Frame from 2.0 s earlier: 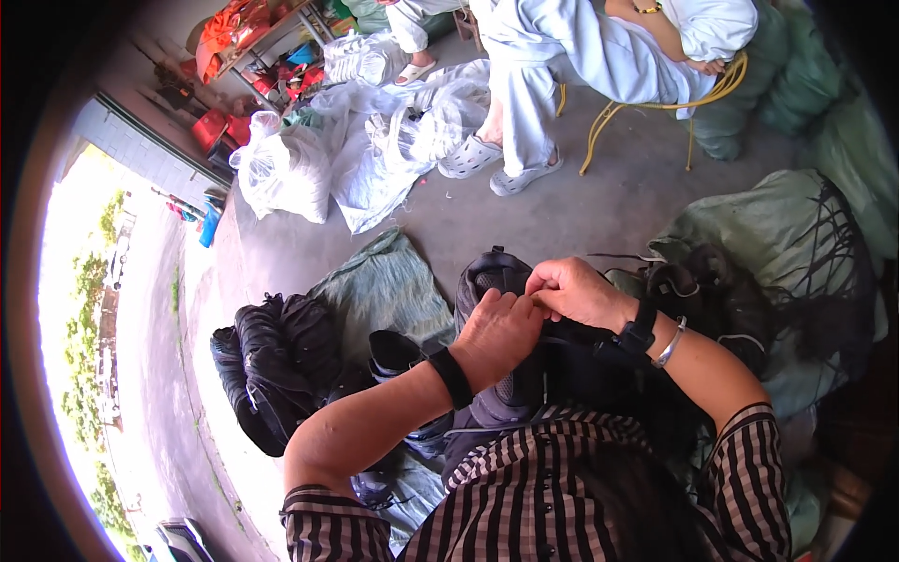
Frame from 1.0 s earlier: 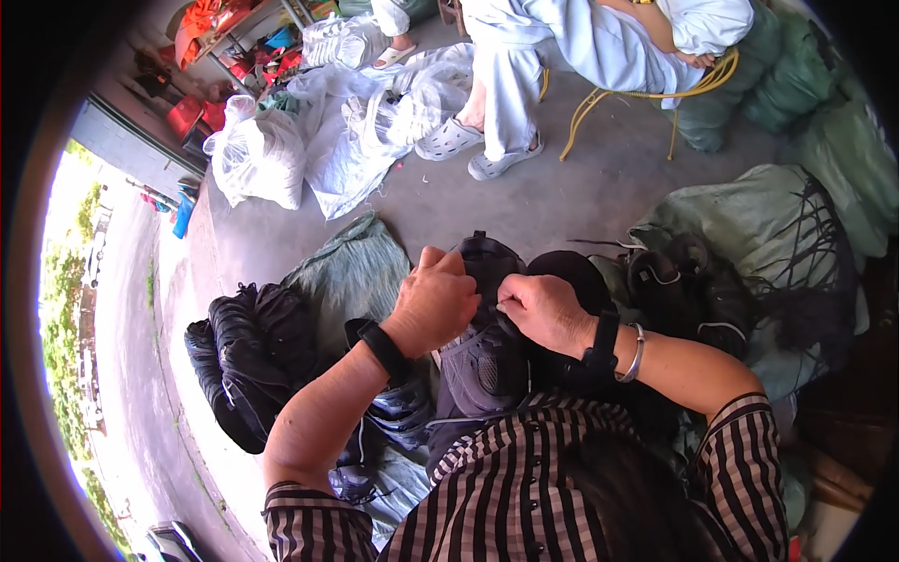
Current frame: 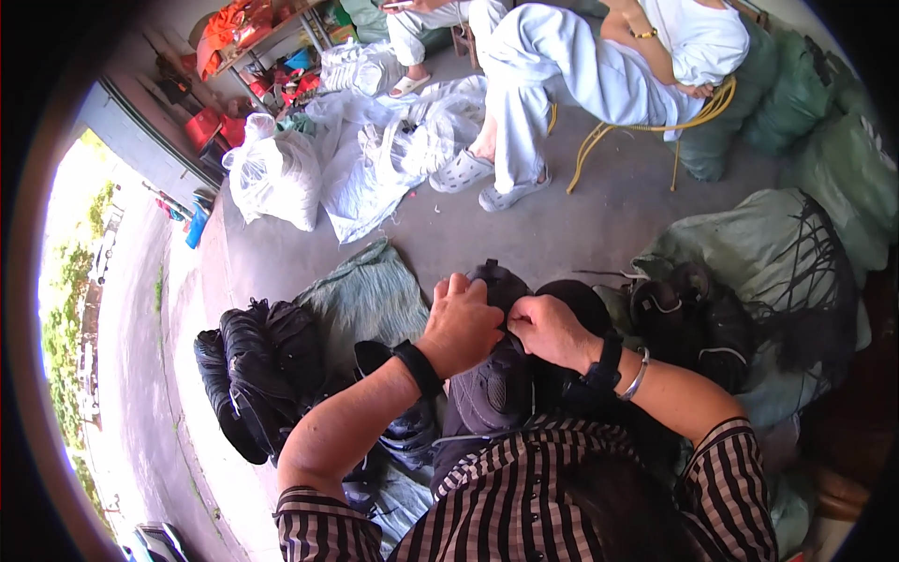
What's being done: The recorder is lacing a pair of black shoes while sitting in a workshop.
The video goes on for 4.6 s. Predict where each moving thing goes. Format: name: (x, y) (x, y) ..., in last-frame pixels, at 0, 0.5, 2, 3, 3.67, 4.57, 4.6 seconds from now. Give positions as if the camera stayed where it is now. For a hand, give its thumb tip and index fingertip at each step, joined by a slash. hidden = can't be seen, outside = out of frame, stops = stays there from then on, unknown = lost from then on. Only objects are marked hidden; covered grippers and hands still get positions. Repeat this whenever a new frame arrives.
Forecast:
left hand: (496, 338)/(489, 328) (498, 354)/(491, 367) (456, 363)/(462, 336) (465, 348)/(462, 339) (485, 338)/(494, 326) (457, 352)/(445, 342) (457, 354)/(446, 346)
right hand: (511, 320)/(513, 324) (513, 347)/(525, 337) (615, 292)/(607, 294) (555, 369)/(541, 349) (550, 327)/(554, 320) (571, 316)/(568, 305) (556, 341)/(550, 330)

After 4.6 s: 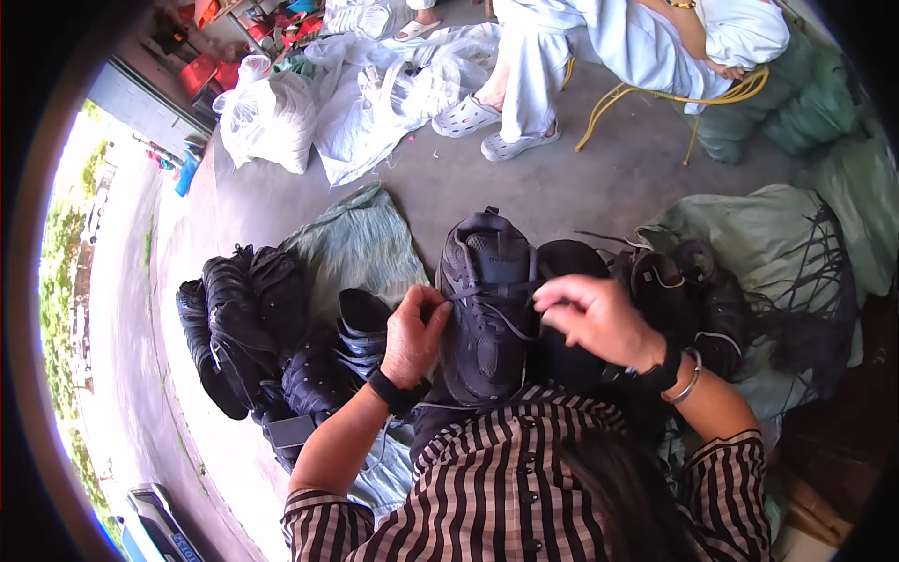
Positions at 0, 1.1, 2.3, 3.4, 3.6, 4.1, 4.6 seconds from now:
black shoelace: (493, 296) (487, 290) (501, 295) (511, 288) (491, 294) (481, 291) (488, 293)
left hand: (448, 308)/(437, 299) (360, 271)/(362, 261) (480, 287)/(479, 276) (484, 288)/(483, 282) (451, 277)/(451, 275) (443, 320)/(445, 315) (478, 353)/(474, 350)
right hand: (560, 306)/(554, 292) (553, 310)/(549, 289) (520, 292)/(524, 291) (531, 275)/(536, 267) (525, 280)/(523, 274) (507, 290)/(512, 287) (514, 248)/(514, 259)

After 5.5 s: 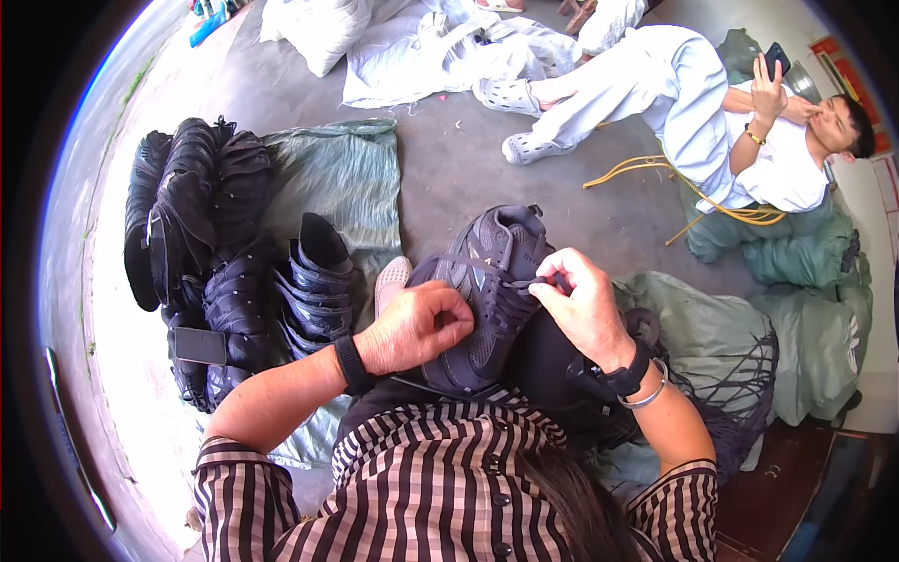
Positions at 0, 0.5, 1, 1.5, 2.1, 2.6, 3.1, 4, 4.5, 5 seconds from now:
black shoelace: (497, 285) (511, 288) (512, 294) (518, 309) (529, 309) (523, 302) (505, 287) (509, 291) (510, 289) (502, 300)
left hand: (464, 328)/(462, 321) (499, 291)/(506, 277) (502, 302)/(500, 291) (500, 286)/(481, 288) (495, 281)/(485, 256) (497, 273)/(503, 255) (494, 255)/(490, 247) (493, 284)/(499, 276) (500, 271)/(496, 260) (498, 276)/(490, 262)
right hand: (534, 288)/(547, 280) (536, 287)/(531, 283) (550, 271)/(539, 263) (529, 333)/(537, 333) (561, 362)/(553, 379) (606, 324)/(607, 307) (521, 310)/(534, 283) (524, 294)/(529, 287) (527, 279)/(531, 287) (522, 342)/(522, 325)

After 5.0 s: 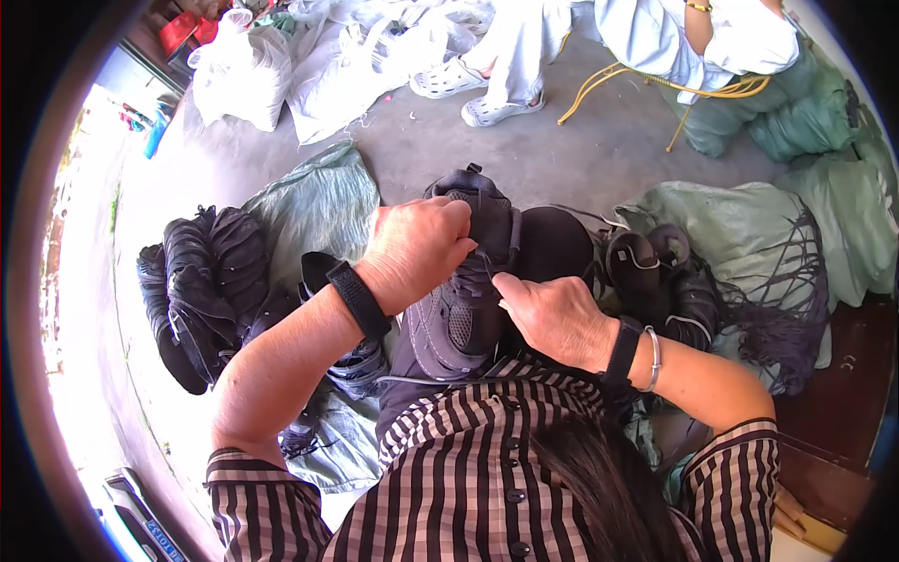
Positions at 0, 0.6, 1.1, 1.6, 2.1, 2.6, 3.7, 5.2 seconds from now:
black shoelace: (482, 270) (480, 266) (471, 265) (470, 263) (473, 263) (472, 263) (480, 266) (501, 263)
left hand: (467, 248)/(453, 238) (438, 250)/(416, 258) (406, 233)/(405, 230) (412, 268)/(413, 257) (399, 258)/(409, 242) (414, 260)/(415, 256) (435, 257)/(436, 272) (483, 278)/(491, 259)
right hand: (518, 304)/(511, 288) (588, 301)/(582, 298) (640, 269)/(638, 266) (518, 271)/(523, 260) (547, 250)/(538, 241) (528, 261)/(529, 258) (527, 259)/(530, 253) (546, 139)/(543, 158)

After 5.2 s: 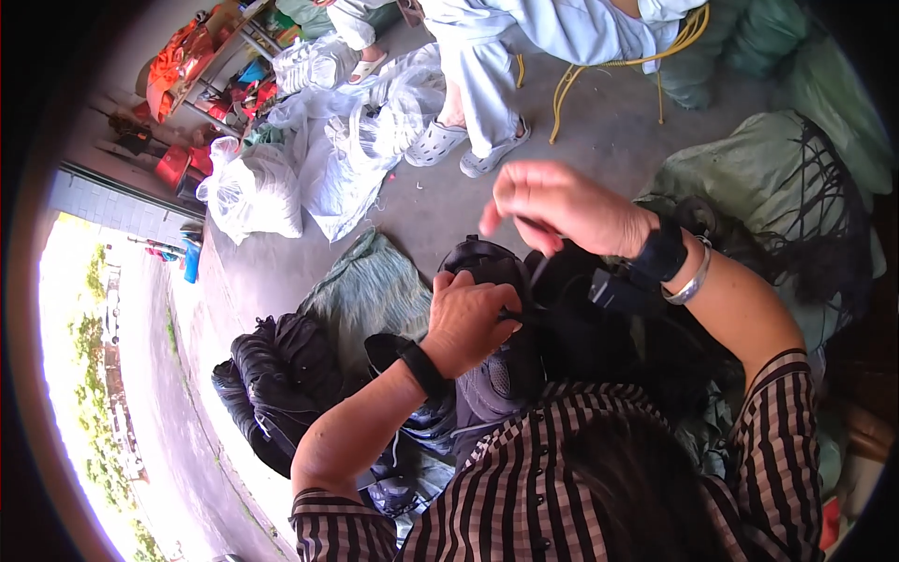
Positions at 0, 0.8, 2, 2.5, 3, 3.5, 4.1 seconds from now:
black shoelace: (515, 316) (523, 314) (497, 329) (520, 290) (567, 271) (496, 305) (482, 316)
left hand: (511, 329)/(513, 310) (453, 321)/(463, 301) (477, 326)/(474, 314) (457, 322)/(451, 314) (485, 271)/(518, 271) (272, 331)/(279, 330) (382, 313)/(393, 313)
right hand: (507, 203)/(513, 219) (795, 163)/(772, 192) (527, 320)/(536, 338) unknown

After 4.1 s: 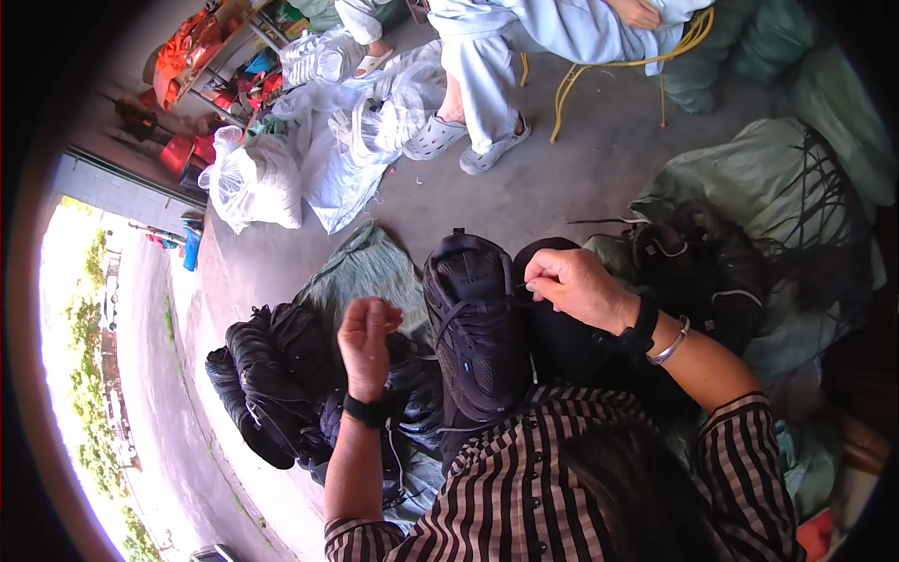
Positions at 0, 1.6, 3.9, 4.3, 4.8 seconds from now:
left hand: (371, 302)/(382, 303) (451, 311)/(447, 292) (347, 303)/(366, 293) (305, 309)/(318, 290) (311, 318)/(322, 298)
right hand: (534, 279)/(534, 283) (529, 282)/(527, 279) (552, 326)/(558, 326) (562, 286)/(559, 295) (622, 218)/(621, 225)

